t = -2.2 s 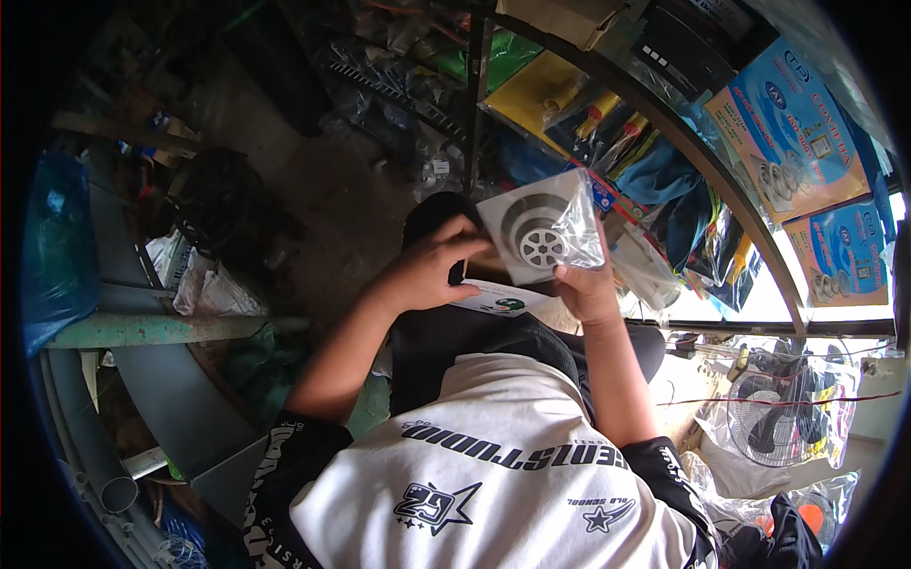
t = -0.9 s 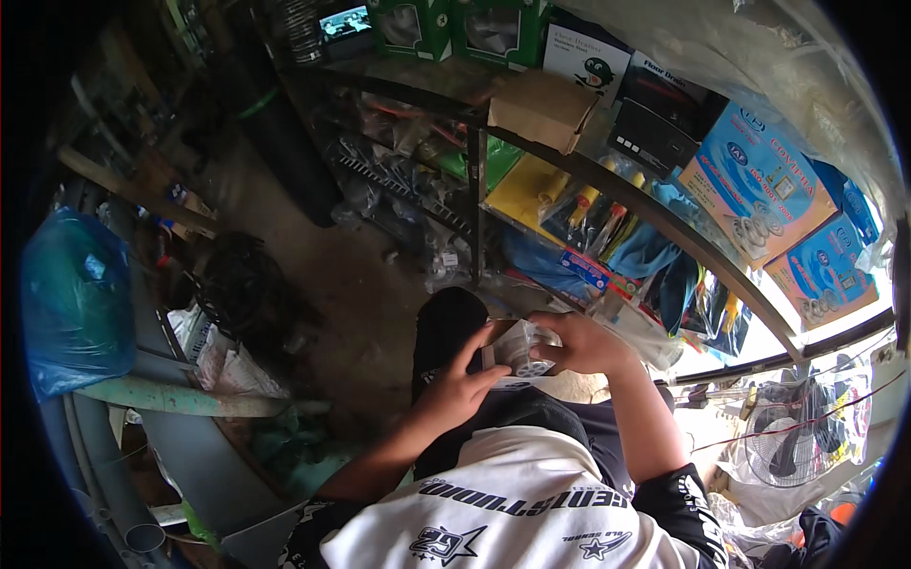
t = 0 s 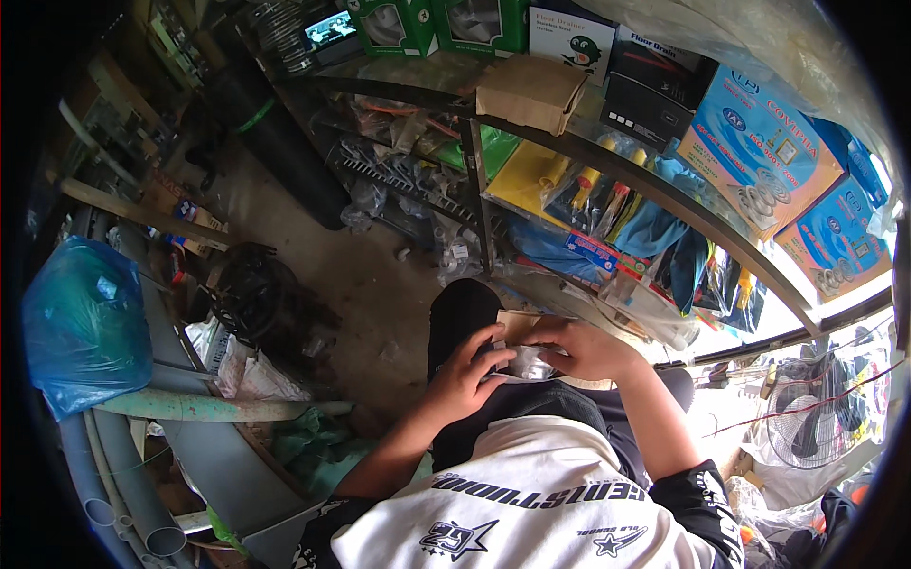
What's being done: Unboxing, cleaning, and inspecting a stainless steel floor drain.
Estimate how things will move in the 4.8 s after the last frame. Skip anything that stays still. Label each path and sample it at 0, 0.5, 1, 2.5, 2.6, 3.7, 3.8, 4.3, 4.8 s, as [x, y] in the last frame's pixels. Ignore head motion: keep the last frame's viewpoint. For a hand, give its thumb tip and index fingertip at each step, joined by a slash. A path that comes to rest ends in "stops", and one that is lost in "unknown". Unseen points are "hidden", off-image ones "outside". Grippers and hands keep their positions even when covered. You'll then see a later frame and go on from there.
steel floor drain in clear bag: [527, 361] [506, 367] hidden hidden hidden hidden hidden hidden hidden
blue and white floor drainer box: [524, 361] [525, 359] [510, 357] [607, 370] [608, 372] [611, 378] [615, 377] stops
left hand: [503, 380]/[512, 349] [497, 383]/[503, 347] [479, 377]/[483, 347] [561, 387]/[518, 298] [564, 391]/[521, 303] [573, 344]/[576, 314] [578, 344]/[586, 314] [579, 355]/[590, 330] [572, 374]/[587, 338]
right hand: [538, 360]/[522, 341] [519, 362]/[507, 351] [514, 372]/[506, 358] [675, 401]/[685, 368] [674, 399]/[676, 373] [662, 383]/[663, 371] [664, 383]/[664, 372] [653, 379]/[662, 367] [635, 408]/[656, 396]

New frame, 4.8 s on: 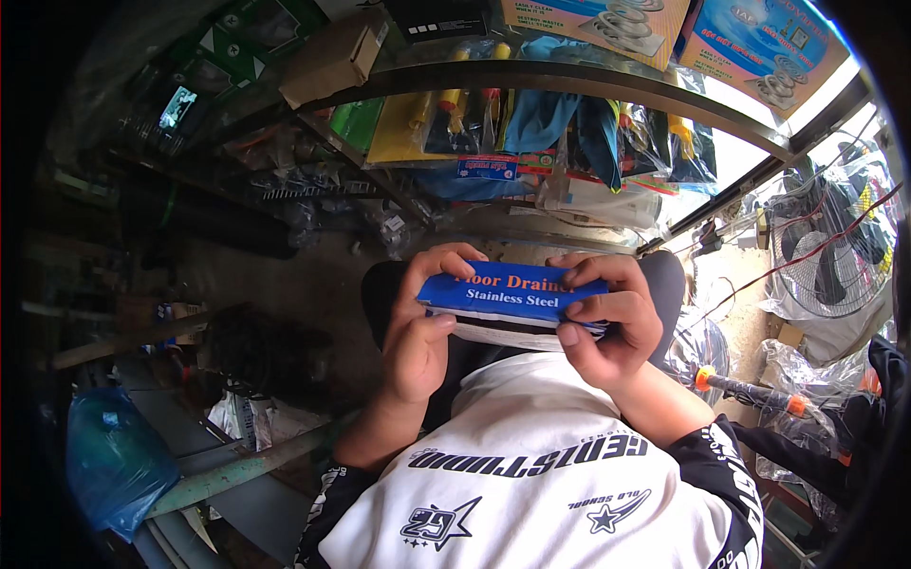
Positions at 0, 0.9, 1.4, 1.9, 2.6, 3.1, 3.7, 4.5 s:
blue and white floor drainer box: [510, 304] [514, 319] [515, 315] [514, 314] [487, 333] [495, 335] [461, 304] [402, 124]
left hand: [444, 323]/[459, 274] [487, 350]/[446, 313] [492, 345]/[437, 318] [484, 346]/[452, 324] [467, 377]/[427, 347] [489, 361]/[450, 340] [450, 333]/[414, 289] [381, 302]/[366, 291]
right hand: [551, 334]/[572, 311] [603, 309]/[581, 287] [614, 302]/[584, 288] [604, 316]/[584, 297] [561, 367]/[567, 313] [551, 354]/[556, 313] [514, 337]/[518, 265] [415, 130]/[439, 108]

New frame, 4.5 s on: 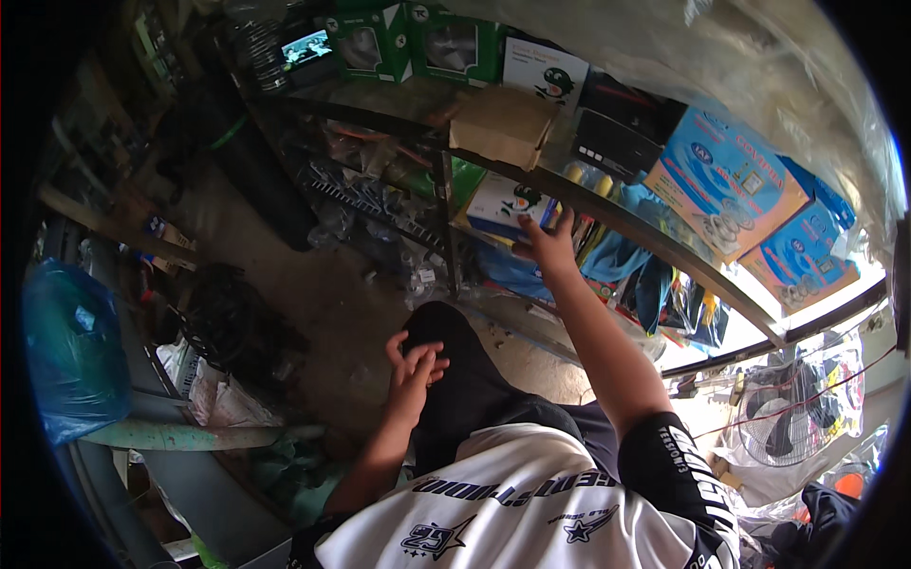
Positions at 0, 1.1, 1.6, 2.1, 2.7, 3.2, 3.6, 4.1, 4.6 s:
blue and white floor drainer box: [510, 206] [489, 189] stops
blue and white floor drainer box: [544, 74] [527, 62] [520, 70] [492, 141] [517, 377] [534, 389] stops
left hand: [426, 352]/[406, 333] [456, 363]/[455, 357] [436, 403]/[436, 390] [462, 374]/[435, 318] [483, 376]/[496, 344] [426, 367]/[511, 335] [497, 404]/[492, 327] [495, 413]/[486, 332] [504, 413]/[489, 333]
right hand: [519, 218]/[540, 207] [518, 71]/[525, 38] [545, 75]/[534, 40] [539, 166]/[529, 112] [556, 409]/[567, 338] [579, 411]/[571, 399] [587, 411]/[602, 340] [578, 416]/[584, 348] [575, 412]/[587, 347]

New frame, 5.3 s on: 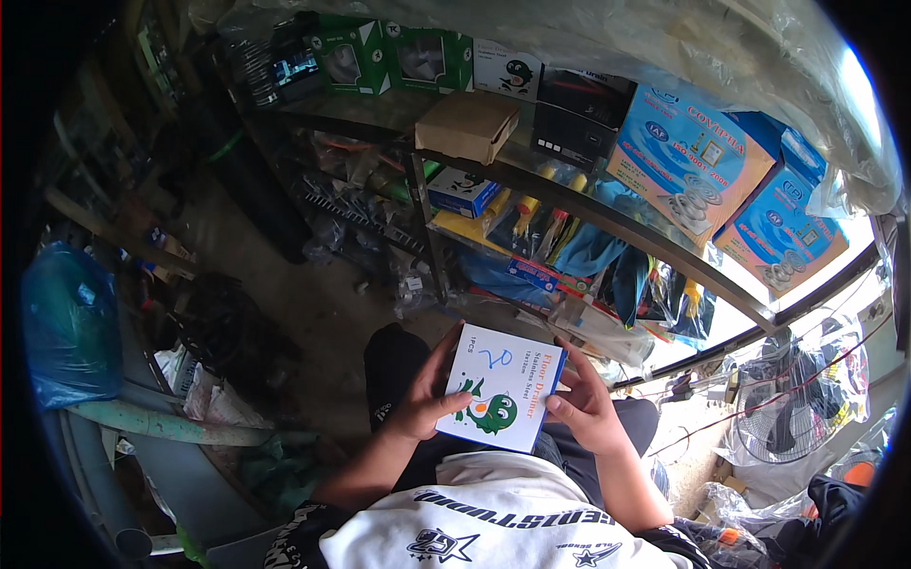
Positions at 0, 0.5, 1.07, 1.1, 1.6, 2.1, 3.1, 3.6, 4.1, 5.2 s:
blue and white floor drainer box: [500, 387] [502, 385] [503, 386] [503, 386] [504, 377] [510, 376] [489, 360] [481, 362] [486, 362] [477, 349]
right hand: [548, 401]/[559, 342] [552, 396]/[560, 338] [556, 396]/[559, 344] [555, 396]/[559, 344] [551, 398]/[563, 338] [561, 400]/[567, 340] [534, 395]/[530, 353] [546, 399]/[533, 370] [532, 399]/[553, 344] [524, 394]/[514, 381]

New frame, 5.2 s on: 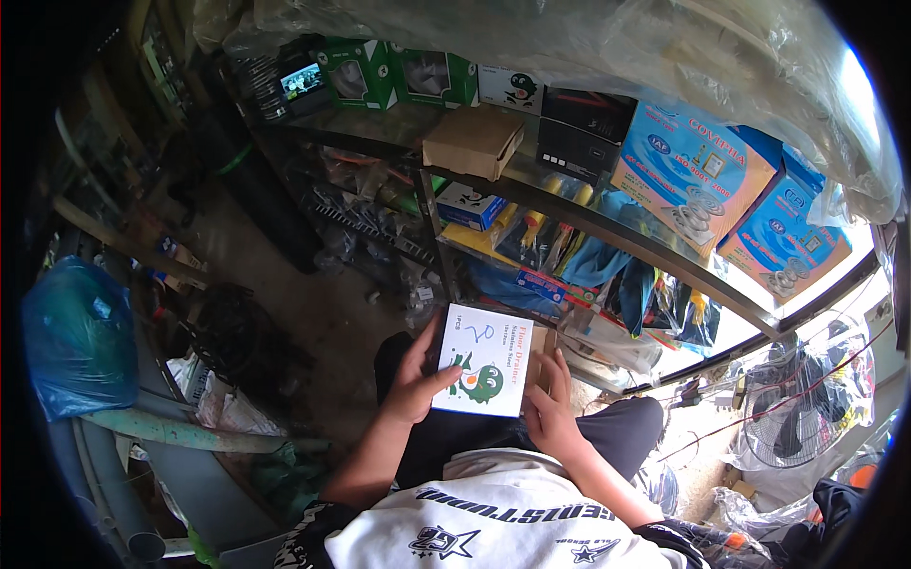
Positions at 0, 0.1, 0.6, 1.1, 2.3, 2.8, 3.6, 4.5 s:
blue and white floor drainer box: [484, 360] [479, 359] [474, 342] [497, 350] [492, 334] [476, 331] [450, 120] [459, 115]
steel floor drain in clear bag: hidden hidden hidden hidden [551, 348] [555, 370] [578, 372] [545, 355]
left hand: [457, 374]/[444, 315] [454, 370]/[442, 314] [454, 353]/[439, 287] [495, 369]/[484, 293] [475, 350]/[450, 272] [443, 345]/[423, 268] [423, 112]/[397, 107] unknown
right hand: [531, 403]/[521, 390] [528, 406]/[518, 398] [516, 403]/[501, 393] [518, 376]/[515, 361] [559, 366]/[562, 362] [576, 382]/[561, 362] [600, 386]/[585, 370] [565, 364]/[554, 349]

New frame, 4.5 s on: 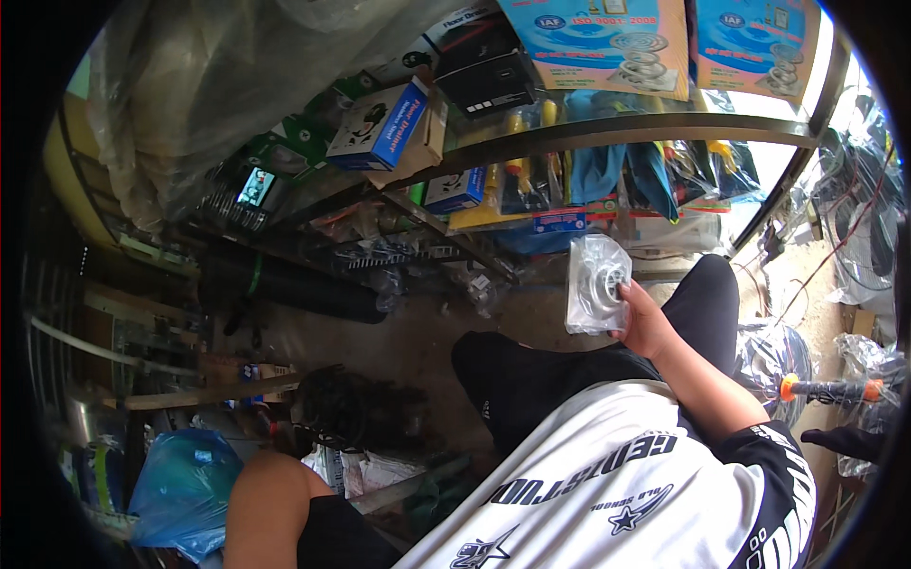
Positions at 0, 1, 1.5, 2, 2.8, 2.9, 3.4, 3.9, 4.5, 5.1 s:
steel floor drain in clear bag: [598, 284] [619, 282] [605, 298] [574, 302] [537, 303] [522, 304] [474, 332] [482, 330] [517, 310] [542, 352]
blue cleaning cloth: [598, 166] [598, 166] [598, 166] [598, 166] [598, 166] [598, 166] [604, 166] [609, 189] [558, 335] [574, 331]
right hand: [621, 285]/[606, 273] [640, 286]/[625, 275] [629, 300]/[610, 278] [592, 310]/[585, 268] [615, 244]/[605, 214] [639, 203]/[630, 158] [659, 152]/[653, 130] [694, 167]/[678, 138] [540, 326]/[530, 272] [568, 360]/[547, 293]

